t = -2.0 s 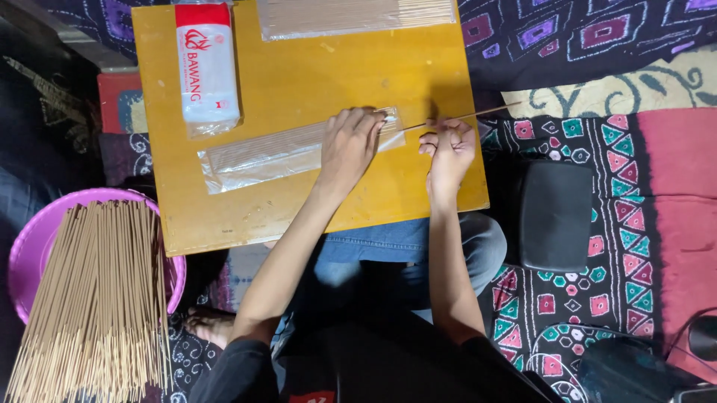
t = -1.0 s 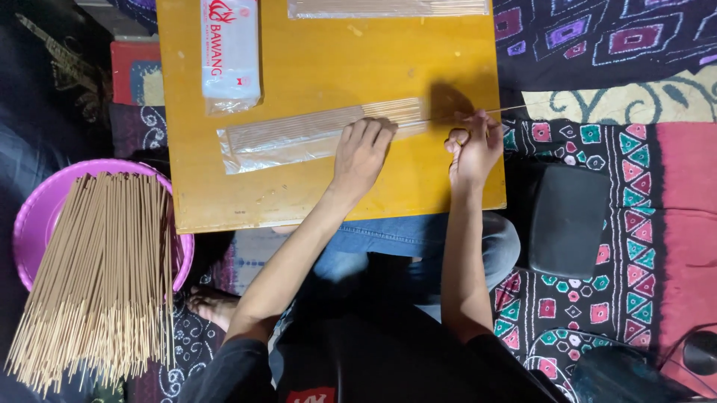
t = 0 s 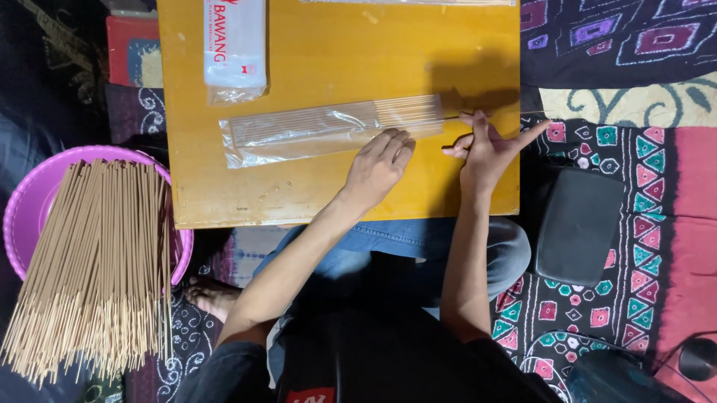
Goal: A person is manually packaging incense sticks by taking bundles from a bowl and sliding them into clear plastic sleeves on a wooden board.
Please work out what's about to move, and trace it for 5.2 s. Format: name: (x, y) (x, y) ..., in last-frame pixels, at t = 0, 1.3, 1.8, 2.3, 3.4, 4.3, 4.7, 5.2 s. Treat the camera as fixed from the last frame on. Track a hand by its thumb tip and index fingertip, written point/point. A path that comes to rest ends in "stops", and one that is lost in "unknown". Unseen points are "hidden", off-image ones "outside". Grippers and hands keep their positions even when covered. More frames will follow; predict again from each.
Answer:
single incense stick: (444, 119) (404, 125) (399, 123) (370, 127) hidden hidden hidden hidden
left hand: (405, 140)/(410, 146) (404, 146)/(415, 146) (405, 147)/(412, 149) (405, 145)/(415, 144) (325, 151)/(324, 146) (320, 155)/(319, 153) stops
right hand: (484, 116)/(544, 120) (502, 118)/(509, 109) (505, 126)/(520, 103) (486, 120)/(493, 101) (367, 152)/(354, 152) (358, 152)/(350, 144) (352, 150)/(352, 132) (354, 149)/(353, 131)

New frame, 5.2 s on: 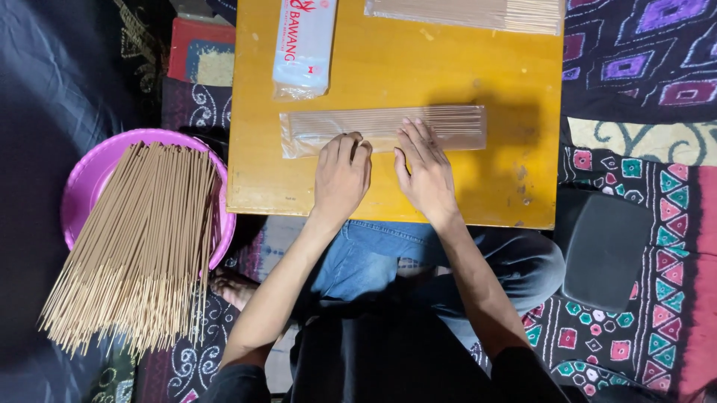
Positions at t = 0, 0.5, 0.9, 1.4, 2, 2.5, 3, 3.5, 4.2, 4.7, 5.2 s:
left hand: (367, 149)/(367, 145) (368, 146)/(363, 148) (370, 146)/(371, 136) (383, 141)/(379, 114) stops
right hand: (397, 148)/(399, 131) (384, 156)/(383, 139) (452, 135)/(470, 111) (475, 141)/(507, 119) (462, 135)/(486, 114) (484, 124)/(506, 104) (480, 115)/(504, 92) (486, 110)/(505, 86) (487, 108)/(509, 91) (502, 114)/(523, 88) (501, 118)/(528, 90)

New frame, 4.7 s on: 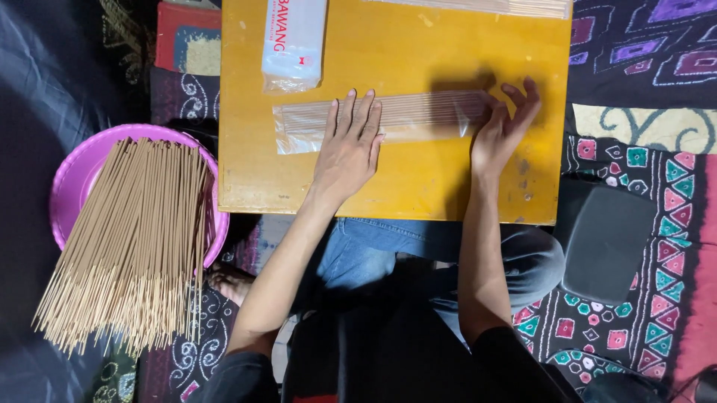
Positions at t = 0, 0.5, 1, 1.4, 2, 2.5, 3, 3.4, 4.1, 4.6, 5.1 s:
left hand: (382, 134)/(379, 103) (382, 134)/(379, 104) (379, 135)/(379, 104) (380, 135)/(378, 104) (378, 135)/(378, 103) (379, 135)/(377, 104) (375, 135)/(373, 131) (376, 135)/(371, 136) (373, 133)/(359, 133) (358, 132)/(342, 99) (358, 132)/(341, 99)
right hand: (508, 103)/(532, 74) (507, 106)/(536, 77) (501, 103)/(527, 75) (505, 93)/(514, 67) (495, 103)/(505, 84) (392, 132)/(390, 101) (391, 129)/(390, 100) (394, 122)/(392, 95) (396, 122)/(387, 106) (389, 124)/(382, 104) (365, 119)/(357, 95)

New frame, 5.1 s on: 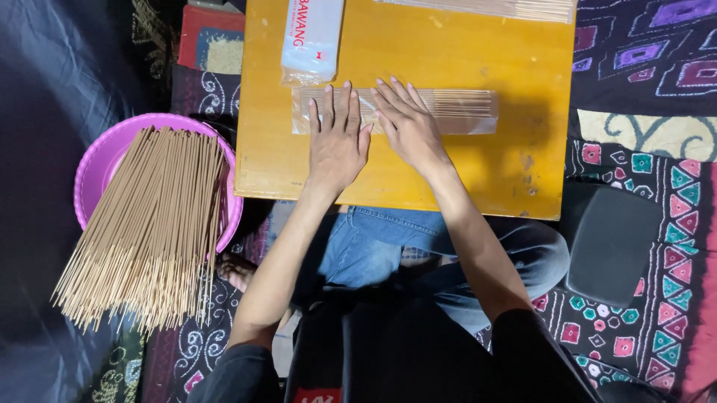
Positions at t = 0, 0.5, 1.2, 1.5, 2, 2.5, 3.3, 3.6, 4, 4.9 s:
clear plastic sleeve partly filled with incense sticks: (394, 112) (396, 126) (397, 126) (396, 124) (398, 125) (397, 124) (396, 125) (397, 126) (398, 127) (404, 124)
left hand: (371, 126)/(355, 94) (377, 128)/(363, 95) (376, 128)/(379, 99) (378, 129)/(379, 97) (380, 131)/(379, 97) (377, 130)/(376, 96) (377, 135)/(367, 95) (377, 133)/(366, 94) (376, 135)/(361, 94) (356, 144)/(342, 149)
right hand: (377, 114)/(371, 90) (380, 130)/(374, 106) (401, 130)/(399, 103) (400, 129)/(400, 101) (403, 132)/(391, 109) (416, 129)/(415, 91) (404, 131)/(422, 89) (425, 130)/(425, 91) (425, 127)/(422, 93) (400, 132)/(403, 125)

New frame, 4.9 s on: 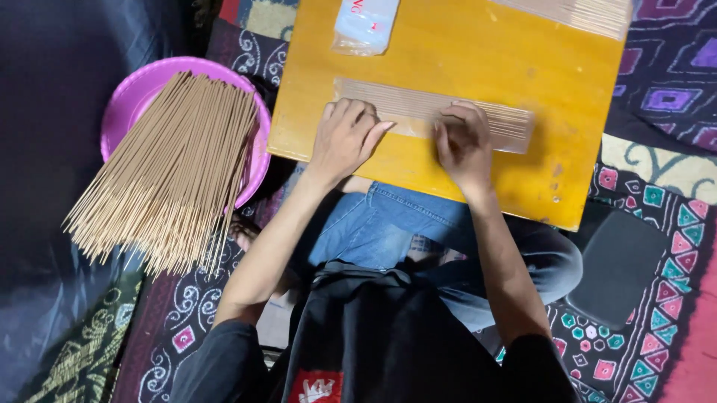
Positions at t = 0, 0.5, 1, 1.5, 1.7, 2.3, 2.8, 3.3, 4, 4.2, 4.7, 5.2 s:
single incense stick: hidden hidden hidden hidden hidden hidden hidden hidden (152, 137) (152, 121) (247, 71) (437, 101)
left hand: (391, 124)/(374, 127) (339, 110)/(326, 63) (277, 110)/(286, 37) (175, 92)/(222, 46) (165, 107)/(231, 68) (194, 161)/(183, 150) (175, 173)/(159, 162) (169, 176)/(157, 162) (146, 148)/(135, 130) (157, 125)/(143, 105) (249, 94)/(231, 54) (353, 94)/(358, 70)
right hand: (435, 122)/(440, 116) (345, 97)/(332, 78) (290, 69)/(264, 26) (233, 158)/(226, 106) (260, 62)/(246, 35) (214, 125)/(232, 126) (189, 128)/(174, 130) (197, 126)/(184, 129) (177, 110)/(146, 92) (185, 109)/(146, 89) (258, 88)/(237, 74) (395, 90)/(392, 82)

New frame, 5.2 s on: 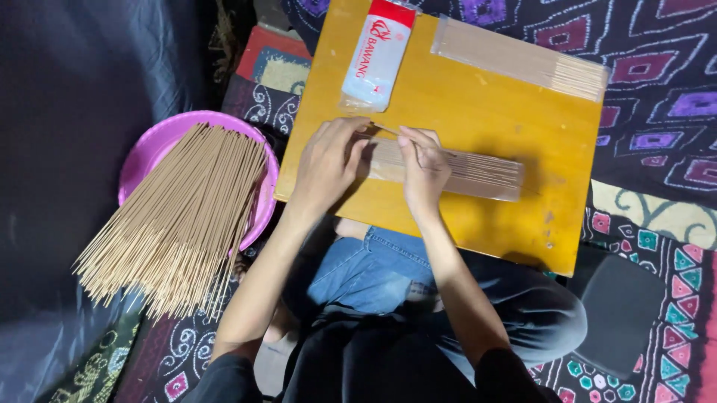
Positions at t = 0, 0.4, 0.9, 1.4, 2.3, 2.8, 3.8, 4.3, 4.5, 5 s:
clear plastic sleeve partly filled with incense sticks: (426, 168) (431, 163) (423, 153) stops
single incense stick: (439, 149) (560, 160) (570, 175) (587, 188) (610, 202) (607, 202) (600, 199) (564, 189) (562, 188) (543, 182)
left hand: (365, 143)/(371, 123) (423, 171)/(424, 148) (419, 160)/(425, 142) (459, 165)/(456, 162) (478, 162)/(475, 151) (469, 164)/(467, 152) (469, 165)/(467, 156) (469, 171)/(469, 144) stops
right hand: (401, 139)/(399, 133) (533, 155)/(530, 157) (545, 169)/(543, 171) (561, 178)/(555, 182) (592, 192)/(584, 197) (594, 194)/(588, 199) (583, 190)/(576, 195) (540, 178)/(545, 183) stops

